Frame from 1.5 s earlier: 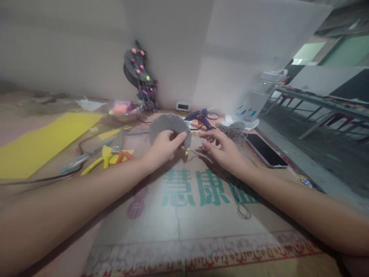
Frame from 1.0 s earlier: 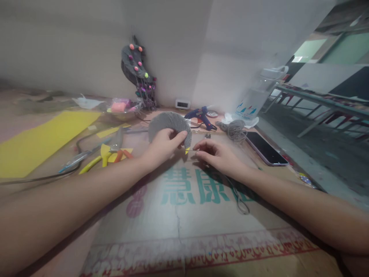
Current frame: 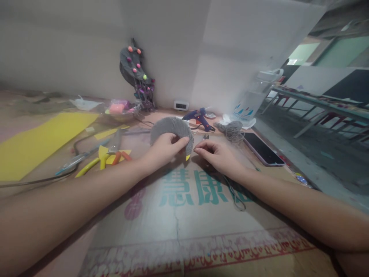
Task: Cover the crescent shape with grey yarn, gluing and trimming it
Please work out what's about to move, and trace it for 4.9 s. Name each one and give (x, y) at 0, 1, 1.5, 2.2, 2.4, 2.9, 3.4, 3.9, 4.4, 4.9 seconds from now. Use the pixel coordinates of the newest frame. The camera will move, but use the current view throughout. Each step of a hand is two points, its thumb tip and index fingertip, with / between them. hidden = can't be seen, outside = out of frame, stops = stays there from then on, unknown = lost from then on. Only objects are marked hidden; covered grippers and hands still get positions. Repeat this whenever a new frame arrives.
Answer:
grey yarn-wrapped crescent: (172, 125) (170, 125) (172, 124) (172, 126) (172, 127) (173, 127) (178, 128) (190, 127) (189, 130) (181, 121)
left hand: (190, 139)/(182, 151) (189, 137)/(181, 151) (190, 138)/(182, 151) (191, 139)/(182, 152) (190, 140)/(183, 152) (190, 140)/(183, 153) (194, 143)/(184, 155) (192, 145)/(186, 154) (193, 146)/(195, 151) (188, 137)/(186, 146)
right hand: (195, 150)/(195, 154) (198, 148)/(193, 144) (193, 153)/(192, 152) (193, 153)/(195, 156) (193, 153)/(195, 156) (193, 153)/(195, 155) (196, 148)/(199, 153) (193, 152)/(197, 153) (194, 153)/(195, 149) (204, 140)/(200, 137)

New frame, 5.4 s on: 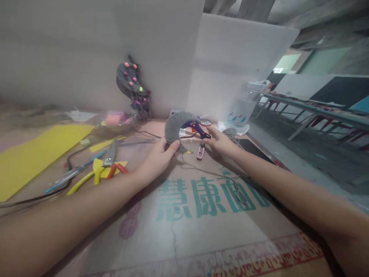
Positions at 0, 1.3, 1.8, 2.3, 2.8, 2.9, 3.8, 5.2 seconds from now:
blue hot glue gun: (197, 127) (219, 145) (214, 154) (212, 155) (211, 155) (212, 155) (211, 154) (216, 145)
right hand: (201, 139)/(201, 128) (210, 153)/(211, 154) (206, 161)/(203, 159) (203, 163)/(203, 157) (203, 163)/(201, 156) (202, 163)/(201, 156) (203, 162)/(201, 157) (210, 149)/(211, 157)

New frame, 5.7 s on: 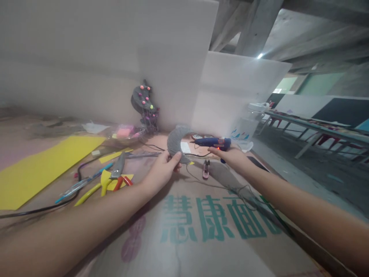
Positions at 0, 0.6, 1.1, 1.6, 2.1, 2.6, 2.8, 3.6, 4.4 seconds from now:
grey yarn-wrapped crescent: (174, 141) (176, 143) (178, 146) (181, 149) (183, 148) stops
blue hot glue gun: (214, 143) (200, 140) (206, 142) stops
grey yarn strand: (196, 177) (196, 177) (191, 175) (197, 174) (202, 169) stops
left hand: (184, 152)/(179, 160) (184, 154)/(181, 161) (185, 158)/(181, 145) (187, 171)/(187, 158) (193, 174)/(188, 160) (194, 174)/(189, 162) (193, 173)/(189, 161) (193, 174)/(189, 163) (187, 173)/(189, 162)
right hand: (209, 149)/(210, 147) (199, 146)/(201, 143) (193, 180)/(190, 176) (200, 175)/(199, 182) (206, 165)/(205, 174) (206, 168)/(205, 175) (208, 168)/(205, 175) (208, 168)/(206, 176) (207, 167)/(202, 164)

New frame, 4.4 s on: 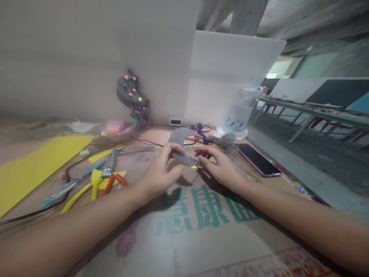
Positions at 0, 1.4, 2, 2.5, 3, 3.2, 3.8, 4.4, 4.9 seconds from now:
grey yarn-wrapped crescent: (176, 138) (177, 140) (178, 141) (177, 136) (174, 138) (174, 139) (164, 152) (168, 152) (164, 143)
grey yarn strand: (197, 158) (195, 163) (194, 158) (196, 164) (196, 164) (193, 169) (187, 177) (188, 167) (190, 169)
left hand: (180, 165)/(181, 154) (184, 168)/(182, 156) (177, 151)/(179, 158) (175, 152)/(180, 153) (184, 154)/(182, 145) (186, 153)/(181, 147) (183, 153)/(183, 155) (190, 159)/(181, 176) (181, 148)/(177, 163)
right hand: (201, 157)/(196, 154) (196, 165)/(198, 169) (198, 161)/(195, 158) (195, 164)/(197, 171) (197, 164)/(198, 169) (195, 170)/(195, 173) (192, 182)/(192, 183) (189, 166)/(191, 171) (199, 147)/(203, 156)

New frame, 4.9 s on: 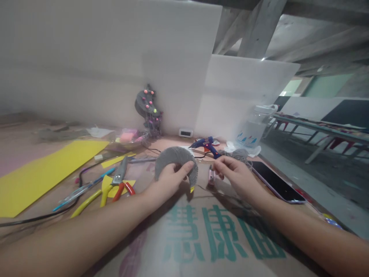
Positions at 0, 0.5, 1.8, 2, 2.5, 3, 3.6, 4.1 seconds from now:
grey yarn-wrapped crescent: (176, 155) (172, 152) (171, 151) (169, 149) (169, 148) (164, 145) (167, 147) (167, 148)
blue hot glue gun: (206, 144) (206, 144) (213, 139) (229, 148) (225, 175) (229, 185) (220, 187) (218, 187)
grey yarn strand: (205, 187) (196, 192) stops
left hand: (193, 162)/(187, 177) (187, 157)/(181, 173) (187, 159)/(183, 172) (185, 157)/(181, 172) (186, 156)/(182, 170) (180, 152)/(177, 166) (183, 154)/(179, 171) (183, 155)/(180, 171)
right hand: (212, 162)/(215, 172) (222, 150)/(223, 144) (209, 146)/(207, 148) (220, 154)/(220, 157) (216, 183)/(210, 179) (217, 193)/(213, 187) (211, 194)/(211, 189) (210, 195)/(213, 193)

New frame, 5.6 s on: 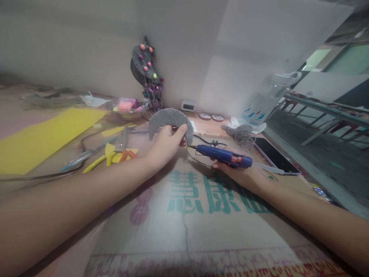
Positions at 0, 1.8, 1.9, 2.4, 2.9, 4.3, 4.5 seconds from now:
grey yarn-wrapped crescent: (171, 118) (171, 119) (172, 121) (173, 123) hidden (173, 105) (180, 113)
blue hot glue gun: hidden (252, 122) (258, 114) (208, 114) stops

